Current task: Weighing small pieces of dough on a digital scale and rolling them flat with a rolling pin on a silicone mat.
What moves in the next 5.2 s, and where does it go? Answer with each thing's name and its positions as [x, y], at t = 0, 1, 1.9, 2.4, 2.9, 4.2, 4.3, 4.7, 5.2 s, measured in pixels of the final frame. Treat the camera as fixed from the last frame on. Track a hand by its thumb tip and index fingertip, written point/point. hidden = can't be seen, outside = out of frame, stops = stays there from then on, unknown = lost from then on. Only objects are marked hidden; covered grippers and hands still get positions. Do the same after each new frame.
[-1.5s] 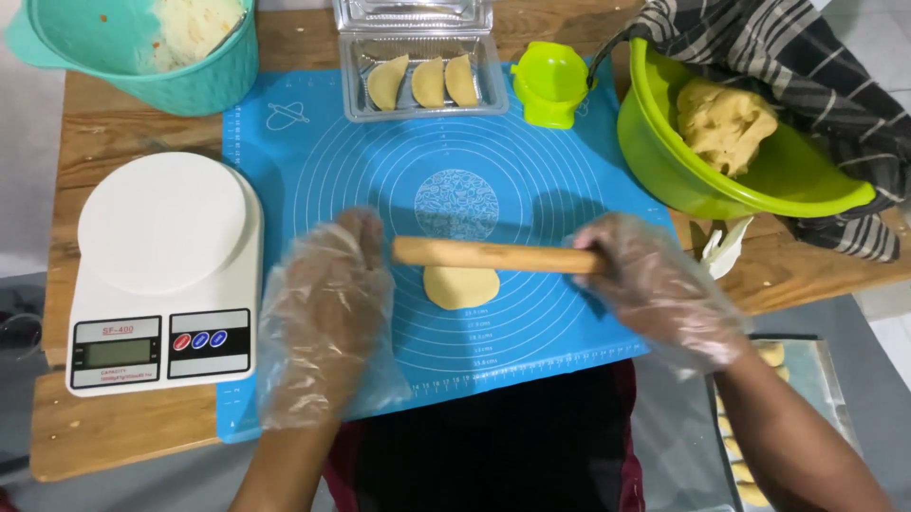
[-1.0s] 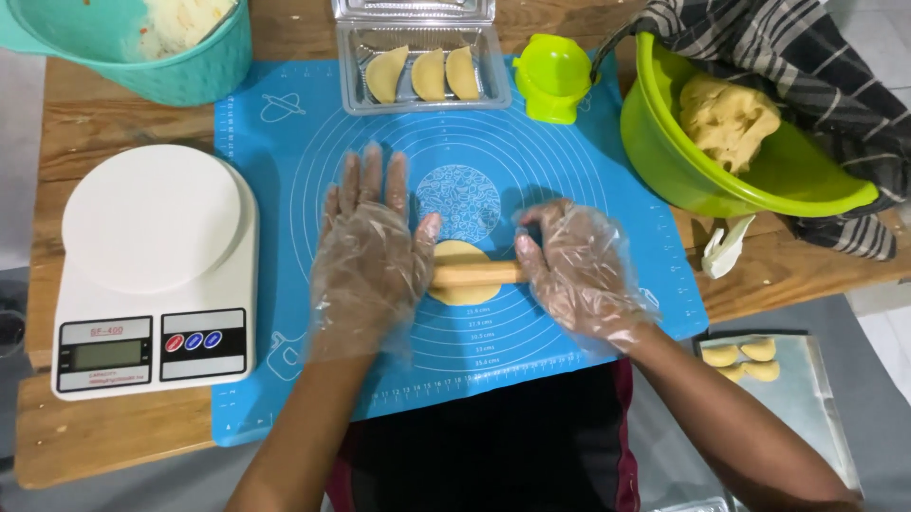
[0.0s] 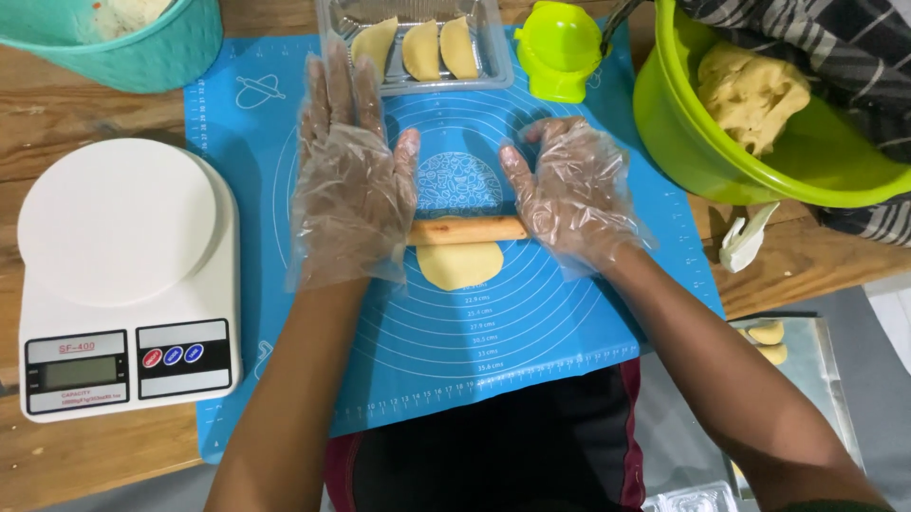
wooden rolling pin: [467, 229] [462, 196] [463, 219] [471, 239] [483, 273] [631, 237] [637, 208] [608, 179] [633, 186]
flattened piece of dough: [460, 256] [460, 256] [460, 256] [460, 256] [460, 256] [460, 256] [474, 259] [476, 254] [487, 218]
left hand: [414, 129]/[362, 52] [401, 43]/outside [415, 115]/[342, 30] [422, 179]/[360, 104] [416, 242]/[377, 183] [442, 228]/[402, 213] [451, 225]/[416, 189] [457, 212]/[440, 192] [478, 216]/[459, 205]
right hand: [506, 145]/[530, 142] [511, 90]/[535, 86] [505, 130]/[530, 110] [522, 181]/[524, 161] [534, 223]/[533, 208] [660, 286]/[666, 278] [666, 256]/[683, 252] [643, 202]/[653, 196] [515, 268]/[516, 212]

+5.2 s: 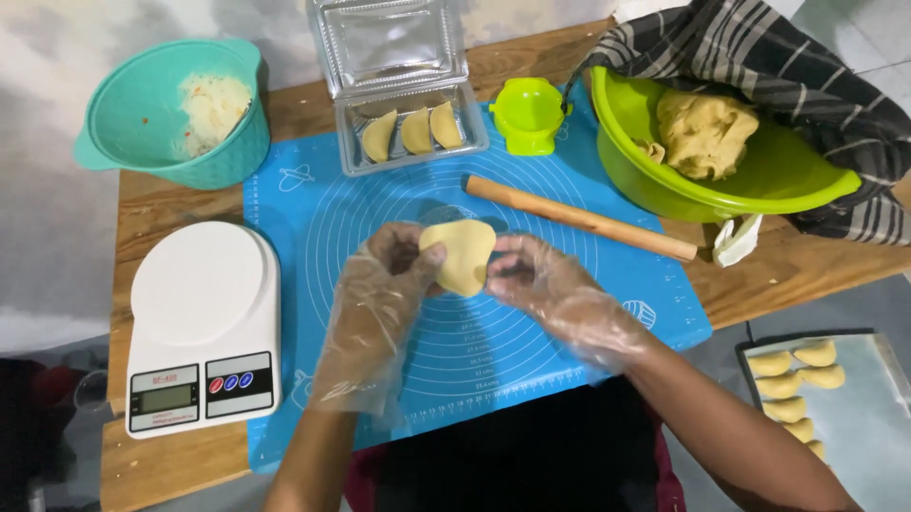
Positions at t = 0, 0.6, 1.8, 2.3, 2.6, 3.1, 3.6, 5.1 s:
wooden rolling pin: [579, 218] [559, 223] [437, 276] [433, 260] [437, 250] [437, 243] [440, 230] [433, 205]
flattened piece of dough: [458, 255] [434, 273] stops
left hand: [443, 252]/[432, 246] [486, 325]/[460, 264] [408, 221]/[370, 172] [401, 194]/[351, 144] [396, 176]/[341, 130] [389, 155]/[330, 117] [377, 139]/[321, 111] [377, 108]/[322, 79]
right hand: [487, 294]/[490, 248] [563, 247]/[560, 214] [462, 232]/[466, 192] [454, 197]/[461, 151] [459, 182]/[473, 131] [459, 164]/[485, 114] [469, 140]/[488, 97] [455, 101]/[468, 56]

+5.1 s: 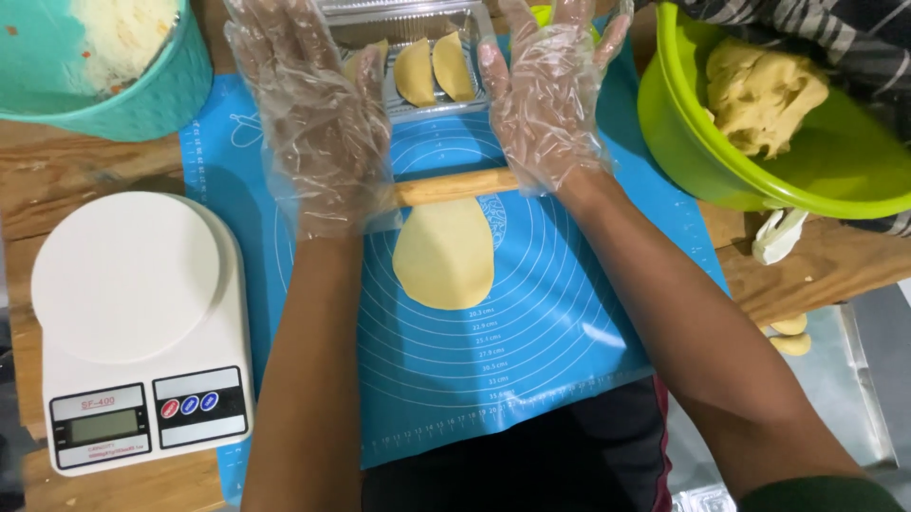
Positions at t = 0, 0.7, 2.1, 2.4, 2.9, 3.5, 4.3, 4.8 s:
wooden rolling pin: [450, 186] [455, 205] [437, 190] [444, 237] [437, 226] [441, 241] [459, 280] [475, 302]
left hand: [376, 44]/outside [380, 64]/outside [410, 204]/[389, 191] [404, 258]/[400, 237] [394, 178]/[377, 146] [389, 178]/[330, 108] [403, 255]/[363, 198] [431, 302]/[385, 244]
right hand: [487, 43]/outside [480, 72]/outside [464, 181]/[475, 165] [487, 193]/[482, 178] [454, 119]/[438, 105] [450, 133]/[450, 77] [510, 182]/[490, 122] [494, 208]/[498, 147]

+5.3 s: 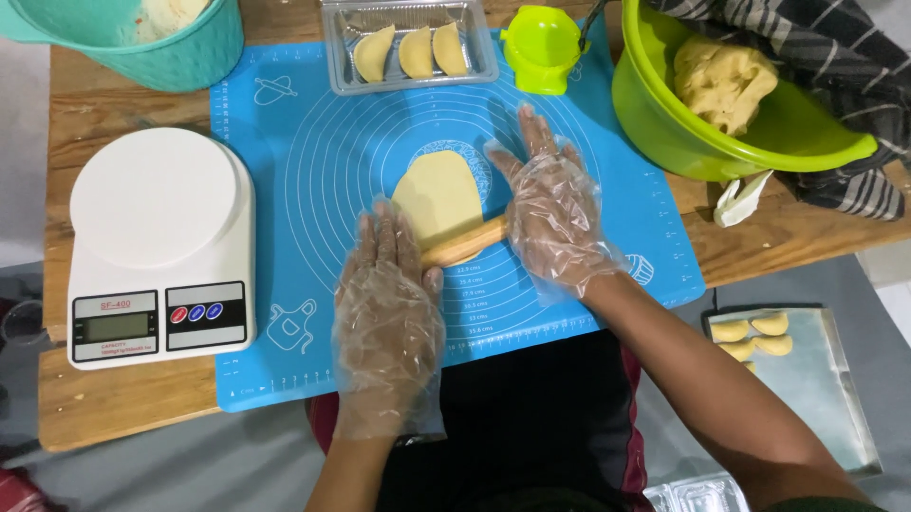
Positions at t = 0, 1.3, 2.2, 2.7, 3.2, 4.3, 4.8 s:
wooden rolling pin: [464, 245] [465, 320] [615, 162] [620, 166] [620, 166] [551, 169] [451, 190]
flattened piece of dough: [438, 205] [438, 205] [448, 216] [452, 220] [461, 192] stops
left hand: [436, 268]/[399, 219] [404, 243]/[366, 256] [454, 148]/[443, 158] [455, 167]/[460, 175] [429, 149]/[406, 167] [467, 284]/[412, 301] [423, 160]/[384, 99]
right hand: [532, 195]/[491, 146] [547, 284]/[518, 259] [653, 195]/[656, 160] [472, 250]/[479, 213] [492, 178]/[484, 150] [582, 197]/[563, 169] [484, 167]/[484, 119]

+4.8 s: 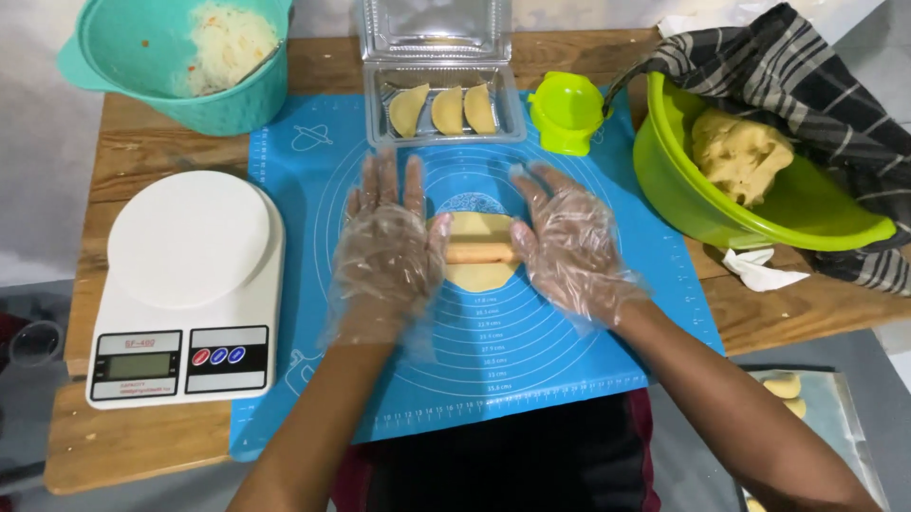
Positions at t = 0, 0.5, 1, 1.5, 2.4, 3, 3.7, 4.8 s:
wooden rolling pin: [480, 252] [480, 222] [475, 207] [477, 197] [476, 181] [473, 176] [473, 191] [477, 237]
left hand: [451, 218]/[417, 158] [446, 170]/[406, 105] [441, 135]/[390, 71] [435, 111]/[377, 53] [420, 84]/[354, 30] [405, 67]/[338, 19] [417, 101]/[344, 49] [412, 219]/[383, 175]
right hand: [509, 227]/[511, 180] [504, 163]/[523, 106] [504, 131]/[527, 74] [502, 111]/[530, 60] [504, 85]/[526, 46] [501, 72]/[519, 39] [511, 98]/[529, 63] [529, 192]/[538, 139]

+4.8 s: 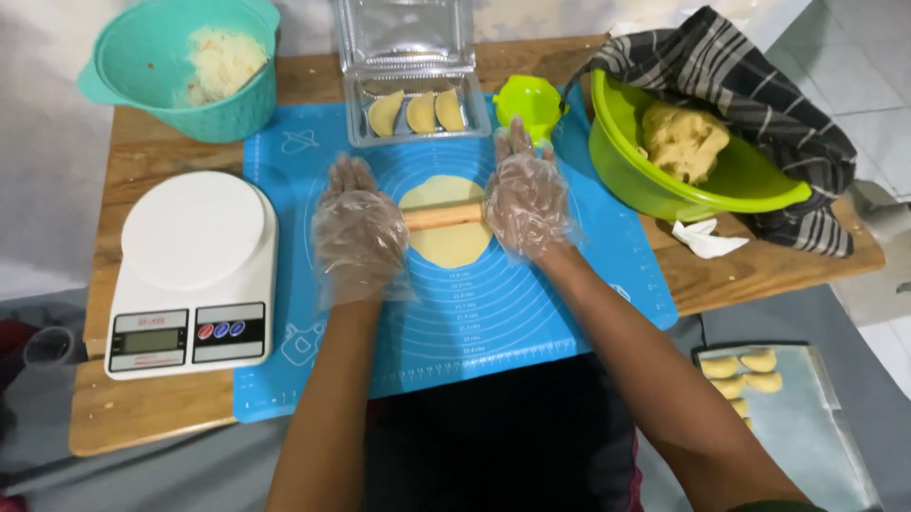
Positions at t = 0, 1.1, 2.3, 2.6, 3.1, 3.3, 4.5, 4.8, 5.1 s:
wooden rolling pin: [444, 215] [450, 255] [463, 237] [465, 239] [475, 281] [477, 262] [463, 247] [458, 212] [459, 238]
left hand: [388, 204]/[362, 168] [409, 278]/[380, 244] [422, 240]/[383, 198] [432, 252]/[398, 196] [442, 285]/[416, 218] [444, 270]/[415, 201] [444, 226]/[409, 160] [425, 159]/[379, 95] [441, 219]/[407, 150]
right hand: [494, 179]/[498, 131] [517, 223]/[515, 191] [530, 207]/[517, 153] [526, 212]/[518, 160] [521, 238]/[514, 188] [517, 208]/[518, 155] [487, 209]/[481, 158] [480, 137]/[473, 89] [482, 208]/[474, 152]

